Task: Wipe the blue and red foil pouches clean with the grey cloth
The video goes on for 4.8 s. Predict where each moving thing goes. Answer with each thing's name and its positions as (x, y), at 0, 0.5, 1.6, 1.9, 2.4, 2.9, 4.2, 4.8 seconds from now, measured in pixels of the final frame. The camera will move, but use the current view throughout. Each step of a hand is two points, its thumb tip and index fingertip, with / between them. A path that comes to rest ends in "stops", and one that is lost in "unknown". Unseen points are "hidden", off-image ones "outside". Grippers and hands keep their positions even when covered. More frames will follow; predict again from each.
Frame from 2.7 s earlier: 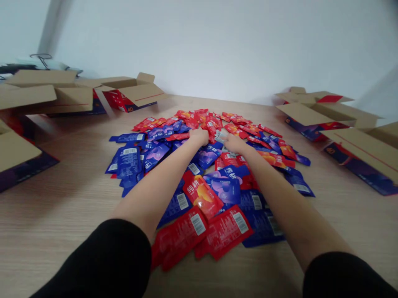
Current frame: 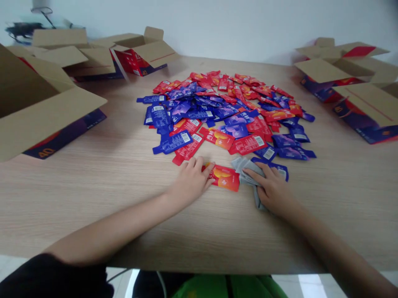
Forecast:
grey cloth: (249, 174) (226, 167) (231, 178) (225, 178) (260, 180) (237, 176) (237, 165) (262, 178)
red foil pouch: (221, 177) (223, 179) (233, 197) (235, 194) (239, 192) (236, 192) (237, 190) (238, 189)
left hand: (213, 179)/(212, 165) (210, 203)/(210, 183) (223, 225)/(220, 198) (218, 216)/(220, 196) (218, 215)/(221, 195) (214, 214)/(221, 196) (218, 213)/(219, 190) (215, 212)/(219, 190)
right hand: (259, 182)/(243, 169) (233, 173)/(221, 157) (239, 197)/(225, 176) (235, 198)/(224, 182) (267, 196)/(253, 176) (247, 198)/(236, 179) (244, 183)/(235, 166) (266, 193)/(260, 175)

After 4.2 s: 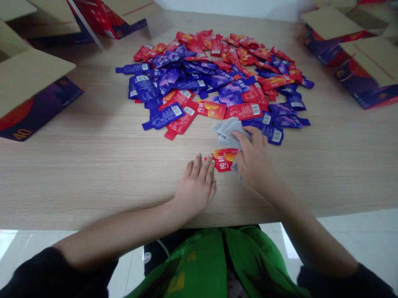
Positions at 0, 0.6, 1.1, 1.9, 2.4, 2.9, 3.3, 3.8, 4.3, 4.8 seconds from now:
grey cloth: (231, 135) (256, 147) (212, 143) (200, 145) (249, 140) (220, 144) (250, 144) (218, 145) (225, 140) (239, 145)
right hand: (238, 151)/(229, 136) (259, 160)/(254, 145) (219, 159)/(212, 144) (210, 157)/(201, 146) (258, 151)/(245, 136) (228, 160)/(220, 146) (259, 155)/(249, 140) (227, 161)/(219, 148) (237, 152)/(224, 141) (245, 159)/(240, 145)

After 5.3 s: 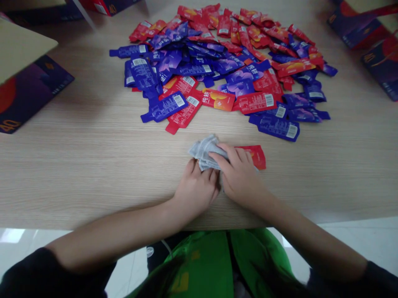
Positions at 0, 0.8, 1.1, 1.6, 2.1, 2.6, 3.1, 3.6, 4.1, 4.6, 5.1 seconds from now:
grey cloth: (208, 152) (270, 151) (280, 148) (257, 159) (226, 147) (240, 140) (257, 139) (215, 147) (259, 138) (242, 146) (214, 142)
red foil pouch: (241, 159) (241, 157) (246, 157) (238, 165) (234, 167) (238, 163) stops
left hand: (217, 181)/(215, 169) (231, 165)/(223, 147) (223, 158)/(226, 159) (216, 179)/(221, 160) (222, 184)/(218, 161) (223, 185)/(220, 161) (225, 187)/(220, 160) stops
right hand: (225, 167)/(212, 152) (277, 158)/(272, 136) (284, 156)/(284, 131) (267, 165)/(255, 143) (235, 165)/(227, 143) (249, 157)/(237, 131) (262, 157)/(258, 136) (228, 163)/(217, 145) (266, 153)/(254, 132) (252, 167)/(244, 146) (231, 157)/(219, 139)

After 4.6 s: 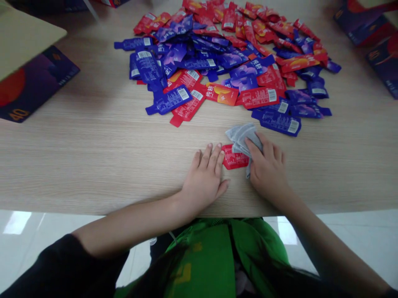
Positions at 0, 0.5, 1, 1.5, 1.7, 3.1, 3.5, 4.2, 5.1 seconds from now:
grey cloth: (244, 140) (217, 134) (265, 134) (238, 138) (259, 137) (235, 138) (249, 130) (260, 137) (225, 145)
right hand: (253, 160)/(246, 140) (233, 150)/(222, 132) (272, 148)/(265, 131) (246, 157)/(238, 139) (264, 152)/(258, 135) (243, 158)/(236, 141) (257, 148)/(248, 130) (267, 154)/(259, 135) (239, 164)/(228, 146)

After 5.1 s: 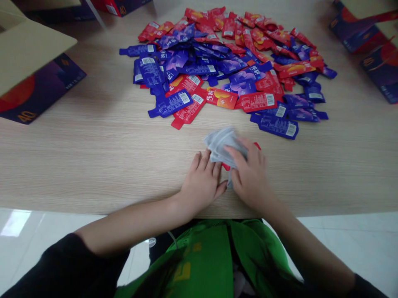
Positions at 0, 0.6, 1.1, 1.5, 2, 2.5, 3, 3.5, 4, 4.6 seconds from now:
grey cloth: (224, 147) (266, 151) (227, 92) (260, 104) (280, 135) (246, 157) (204, 150) (256, 143) (239, 139) (217, 129)
red foil pouch: (238, 158) (240, 157) (217, 102) (220, 92) (220, 102) stops
blue foil pouch: (277, 126) (277, 126) (277, 126) (277, 126) (279, 135) (236, 160) (235, 162) (235, 161) (235, 153) (237, 150)
left hand: (228, 181)/(220, 159) (225, 182)/(225, 154) (221, 122)/(216, 102) (223, 108)/(219, 94) (254, 152)/(261, 135) (223, 180)/(222, 157) (218, 187)/(213, 167) (221, 184)/(216, 160) (221, 176)/(217, 152) (222, 170)/(217, 148)
right hand: (238, 165)/(227, 148) (270, 165)/(261, 146) (229, 109)/(225, 92) (268, 112)/(258, 98) (286, 145)/(272, 132) (259, 173)/(244, 156) (221, 168)/(208, 151) (260, 162)/(248, 140) (246, 157)/(239, 139) (227, 147)/(219, 132)

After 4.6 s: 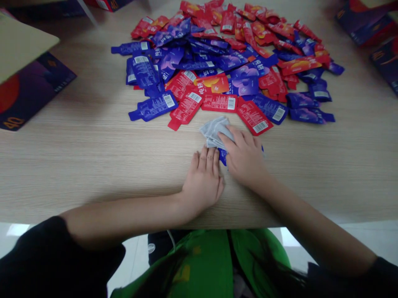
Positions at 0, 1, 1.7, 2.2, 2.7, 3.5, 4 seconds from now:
grey cloth: (216, 132) (265, 119) (246, 82) (271, 132) (234, 143) (215, 140) (269, 140)
red foil pouch: (220, 103) (220, 103) (216, 88) (218, 93) stops
blue foil pouch: (238, 154) (244, 161) (244, 161) (245, 161) (237, 160) (245, 157) (245, 155)
left hand: (222, 176)/(216, 152) (221, 153)/(218, 134) (221, 97)/(229, 85) (218, 168)/(229, 155) (220, 179)/(227, 161) (223, 181)/(222, 162) (223, 182)/(226, 158)
right hand: (227, 151)/(218, 135) (268, 130)/(258, 104) (254, 92)/(248, 73) (274, 136)/(262, 116) (240, 161)/(233, 139) (225, 158)/(215, 142) (276, 149)/(267, 131)

